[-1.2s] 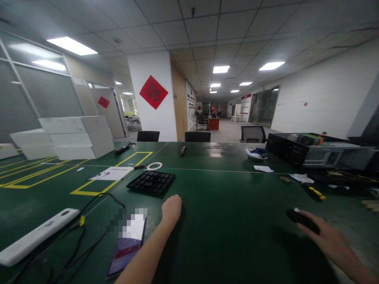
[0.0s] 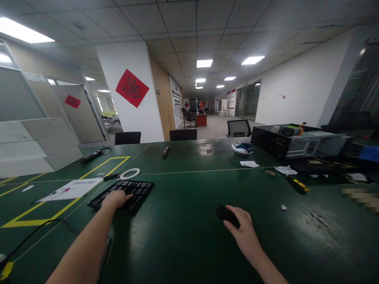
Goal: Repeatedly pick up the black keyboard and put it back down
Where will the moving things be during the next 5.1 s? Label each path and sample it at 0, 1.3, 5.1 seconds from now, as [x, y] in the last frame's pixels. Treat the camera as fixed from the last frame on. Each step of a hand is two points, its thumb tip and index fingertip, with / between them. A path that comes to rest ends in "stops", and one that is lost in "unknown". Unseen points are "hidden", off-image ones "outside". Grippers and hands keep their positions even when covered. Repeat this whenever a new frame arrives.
black keyboard-like grid tray: [122, 194] [221, 238] [221, 239]
left hand: [133, 196]/[124, 201] [198, 227]/[198, 216] [203, 227]/[201, 234]
right hand: [229, 222]/[228, 208] [223, 224]/[216, 227] [225, 226]/[217, 228]

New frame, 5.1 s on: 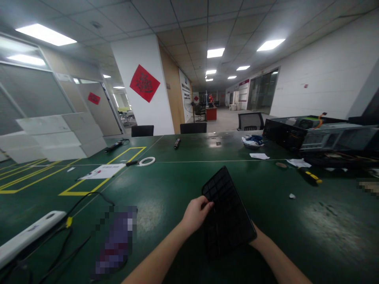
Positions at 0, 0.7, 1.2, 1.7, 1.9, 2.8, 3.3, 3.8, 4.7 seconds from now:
black keyboard-like grid tray: [227, 213] [227, 213] [227, 213] [209, 194] [176, 167] [156, 178] [156, 178] [156, 178] [158, 175]
small black handheld device: hidden hidden hidden [225, 214] [221, 213] [223, 210] [304, 211] [307, 217] [230, 202]
left hand: [211, 204]/[209, 210] [209, 208]/[211, 208] [215, 214]/[214, 201] [202, 192]/[198, 188] [174, 171]/[169, 177] [171, 204]/[178, 194] [175, 199]/[177, 194] [173, 202]/[171, 202] [157, 176]/[153, 176]
right hand: [231, 204]/[224, 206] [227, 209]/[225, 210] [228, 206]/[222, 205] [223, 220]/[218, 204] [223, 219]/[218, 202] [224, 217]/[220, 200] [301, 215]/[301, 203] [306, 220]/[311, 209] [230, 206]/[231, 195]

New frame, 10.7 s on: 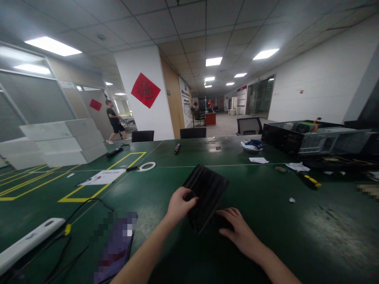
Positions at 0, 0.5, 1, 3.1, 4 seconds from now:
black keyboard-like grid tray: [205, 196] [149, 183] [151, 184] [182, 179] [233, 219]
small black handheld device: [223, 222] [219, 221] [226, 216] [229, 212] hidden
left hand: [195, 198]/[192, 195] [155, 183]/[147, 187] [167, 207]/[173, 197] [177, 181]/[175, 183] [210, 204]/[211, 201]
right hand: [221, 230]/[216, 214] [221, 229]/[216, 213] [229, 221]/[224, 205] [231, 220]/[226, 204] [240, 203]/[227, 210]

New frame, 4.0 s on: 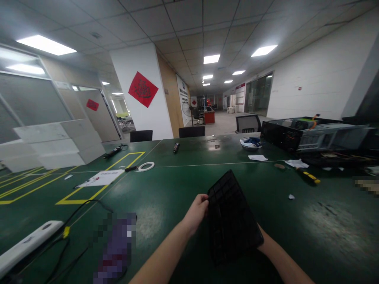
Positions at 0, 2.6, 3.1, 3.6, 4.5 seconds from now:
black keyboard-like grid tray: [233, 219] [234, 218] [234, 217] [214, 201] [146, 184]
left hand: [210, 204]/[210, 201] [215, 214]/[219, 211] [217, 212]/[217, 206] [216, 210]/[212, 202] [156, 183]/[156, 184]

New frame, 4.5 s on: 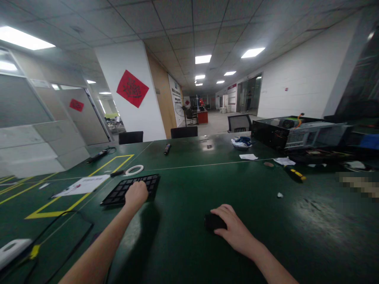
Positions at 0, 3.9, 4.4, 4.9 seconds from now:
black keyboard-like grid tray: [131, 190] [225, 223] stops
left hand: [143, 188]/[143, 190] [193, 205]/[193, 203] [207, 214]/[206, 215] [207, 214]/[206, 219]
right hand: [218, 231]/[212, 213] [229, 218]/[223, 204] [227, 210]/[219, 212] [230, 209]/[222, 211]

